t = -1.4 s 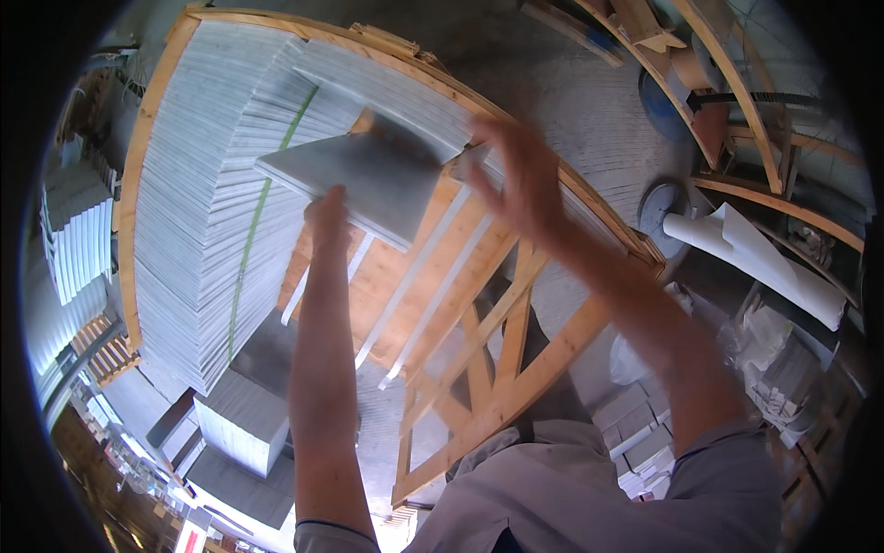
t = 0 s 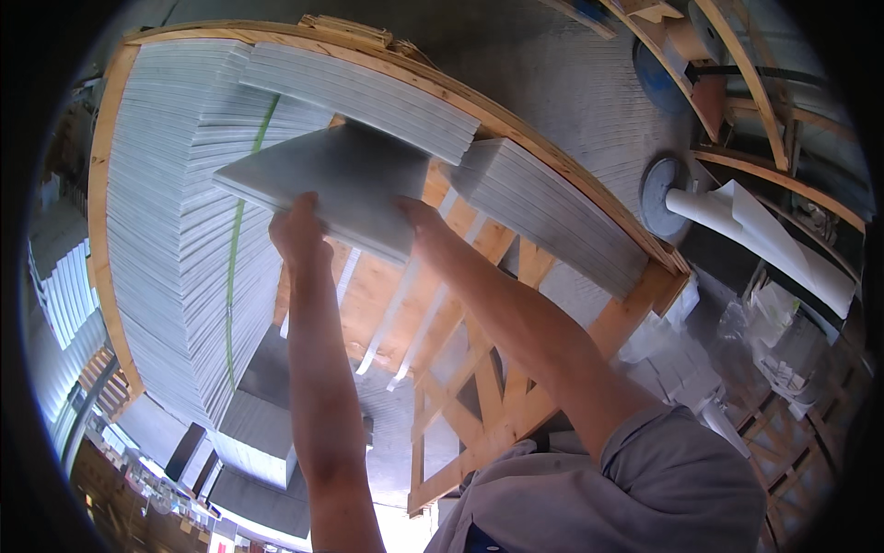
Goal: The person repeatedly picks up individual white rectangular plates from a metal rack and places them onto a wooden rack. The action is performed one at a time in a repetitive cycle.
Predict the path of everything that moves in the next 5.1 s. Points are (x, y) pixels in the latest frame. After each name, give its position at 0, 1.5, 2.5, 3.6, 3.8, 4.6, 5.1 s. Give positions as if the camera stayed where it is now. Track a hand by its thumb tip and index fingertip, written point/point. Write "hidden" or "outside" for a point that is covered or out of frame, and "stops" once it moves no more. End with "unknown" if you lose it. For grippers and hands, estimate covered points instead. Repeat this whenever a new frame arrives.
white rectangular marble plate: (336, 187) (336, 187) (350, 128) (376, 122) stops
left hand: (309, 192)/(310, 197) (306, 195)/(305, 202) (327, 120)/(341, 116) (394, 229)/(398, 228) (430, 314)/(434, 312) (430, 499)/(425, 484) (507, 471)/(513, 466)
right hand: (393, 200)/(386, 204) (393, 195)/(382, 201) (483, 355)/(482, 354) (541, 363)/(545, 362) (541, 360)/(546, 359) (540, 328)/(546, 319) (520, 335)/(525, 321)

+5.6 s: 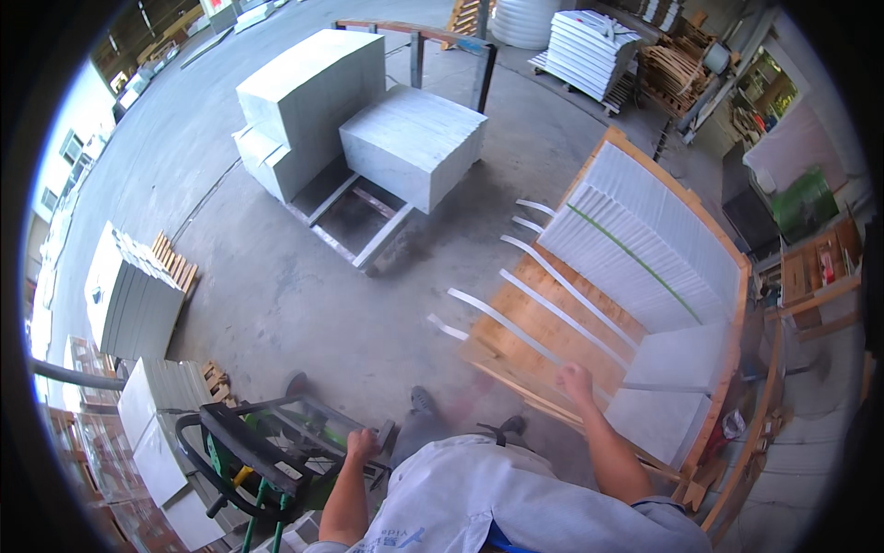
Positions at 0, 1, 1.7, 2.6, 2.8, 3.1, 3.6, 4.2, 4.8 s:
white rectangular marble plate: (384, 169) (384, 169) (384, 169) (384, 169) (384, 169) (383, 172) (379, 178) (369, 206) (376, 201)
left hand: (370, 431)/(376, 436) (294, 341)/(300, 345) (268, 248)/(270, 253) (317, 165)/(317, 172) (332, 143)/(329, 153) (345, 135)/(342, 143) (342, 139)/(336, 148) (310, 179)/(311, 182) (300, 188)/(303, 197)
right hand: (565, 371)/(563, 371) (475, 270)/(474, 273) (416, 268)/(413, 274) (429, 186)/(431, 194) (434, 178)/(442, 191) (430, 177)/(440, 190) (426, 186)/(434, 199) (391, 199)/(393, 205) (342, 166)/(350, 170)

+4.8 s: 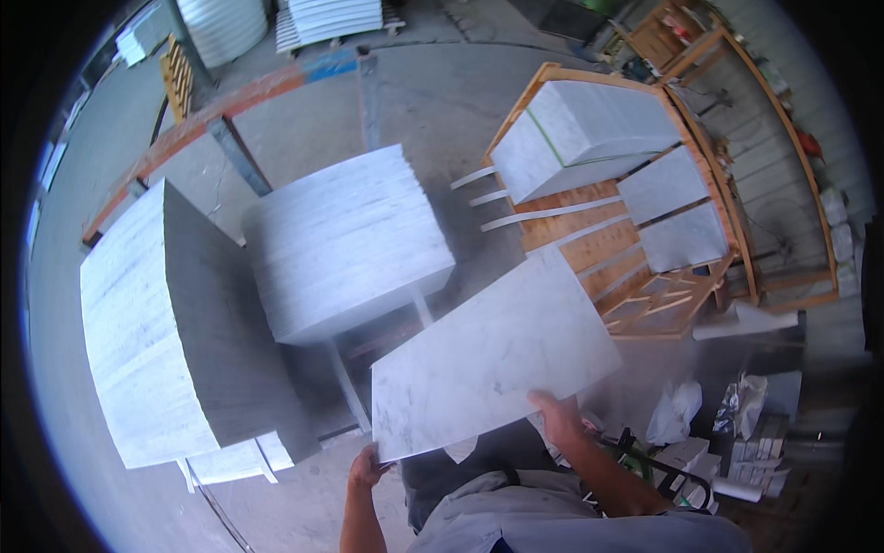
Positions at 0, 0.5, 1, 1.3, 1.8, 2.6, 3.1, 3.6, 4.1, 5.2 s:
white rectangular marble plate: (490, 357) (587, 333) (623, 344) (648, 314) (660, 272) (604, 260) (633, 260) (649, 245) (668, 233) (687, 239)
left hand: (372, 443)/(384, 442) (427, 361)/(443, 359) (554, 416)/(552, 398) (588, 374)/(579, 360) (681, 285)/(661, 267) (615, 250)/(607, 248) (643, 248)/(634, 247) (656, 241)/(653, 239) (676, 226)/(672, 228) (697, 235)/(691, 239)
right hand: (535, 398)/(536, 387) (659, 417)/(653, 404) (671, 354)/(672, 347) (702, 329)/(697, 319) (681, 284)/(675, 277) (705, 371)/(700, 371) (728, 314)/(724, 315) (739, 235)/(739, 234) (729, 234)/(724, 241) (728, 233)/(726, 242)

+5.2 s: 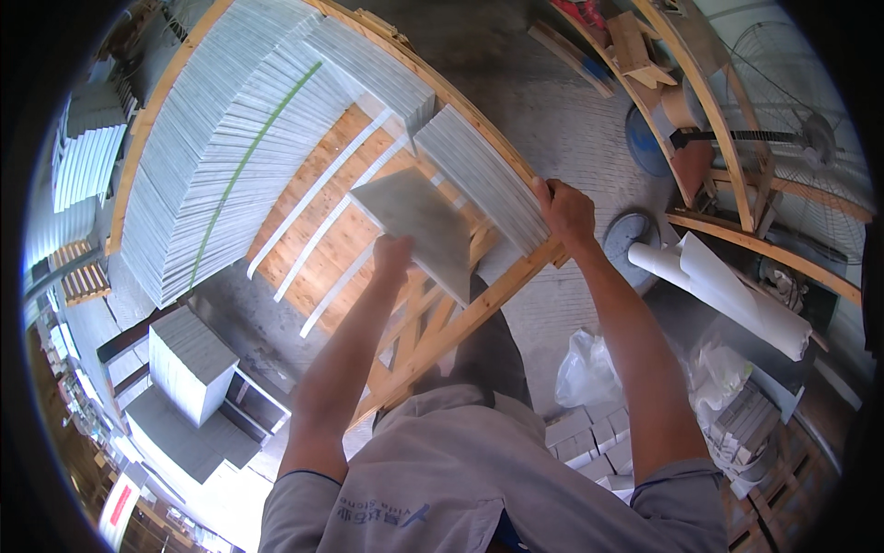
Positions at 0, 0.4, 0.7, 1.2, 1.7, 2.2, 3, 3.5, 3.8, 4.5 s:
white rectangular marble plate: (418, 228) (431, 221) (435, 220) (445, 216) (462, 202) (467, 194) (465, 181) stops
left hand: (409, 237)/(411, 239) (426, 227)/(427, 230) (429, 227)/(429, 227) (442, 210)/(444, 217) (457, 193)/(468, 196) (460, 191)/(472, 194) (451, 259)/(457, 255) (369, 437)/(372, 415) (386, 470)/(389, 461) (384, 480)/(385, 472)
right hand: (540, 182)/(549, 197) (541, 182)/(547, 197) (540, 182)/(548, 197) (539, 183)/(546, 194) (541, 183)/(548, 197) (540, 180)/(548, 193) (546, 176)/(551, 185) (531, 174)/(541, 160) (406, 337)/(405, 326) (318, 372)/(324, 360)

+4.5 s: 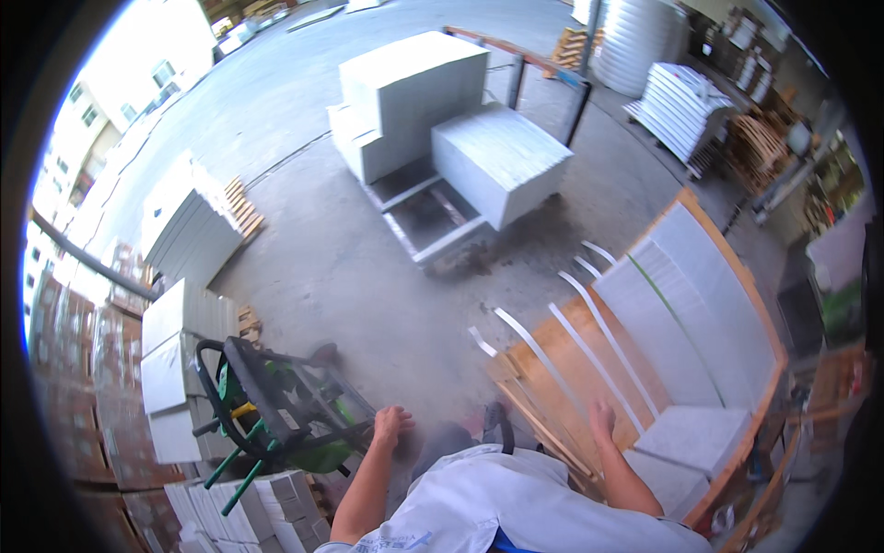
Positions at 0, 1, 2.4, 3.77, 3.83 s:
left hand: (401, 407)/(405, 408) (338, 289)/(343, 295) (386, 157)/(386, 164) (434, 136)/(427, 140) (432, 137)/(426, 141)
right hand: (594, 402)/(594, 404) (526, 322)/(524, 326) (474, 224)/(469, 230) (508, 201)/(511, 214) (507, 200)/(508, 213)

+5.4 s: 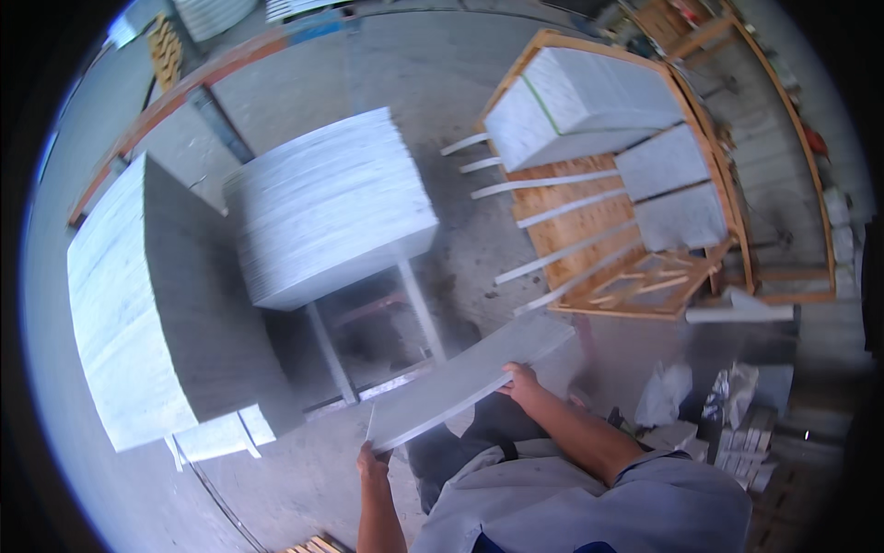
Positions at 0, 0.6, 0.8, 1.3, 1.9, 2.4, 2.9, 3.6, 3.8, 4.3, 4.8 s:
white rectangular marble plate: (463, 380) (514, 370) (540, 344) (556, 298) (552, 279) (586, 259) (611, 271) (579, 259) (582, 252) (618, 261) (645, 264)
left hand: (368, 440)/(374, 439) (412, 434)/(413, 432) (442, 415)/(440, 413) (471, 349)/(469, 350) (498, 315)/(495, 322) (584, 282)/(582, 294) (584, 271)/(581, 277) (580, 249)/(567, 247) (582, 247)/(576, 245) (615, 261)/(607, 260) (636, 265)/(628, 267)
right hand: (505, 366)/(504, 364) (549, 353)/(543, 353) (559, 338)/(556, 330) (579, 285)/(574, 286) (572, 275)/(567, 279) (581, 283)/(576, 292) (637, 265)/(631, 272) (706, 358)/(698, 358) (709, 352)/(701, 353) (722, 312)/(715, 313) (710, 269)/(705, 271)

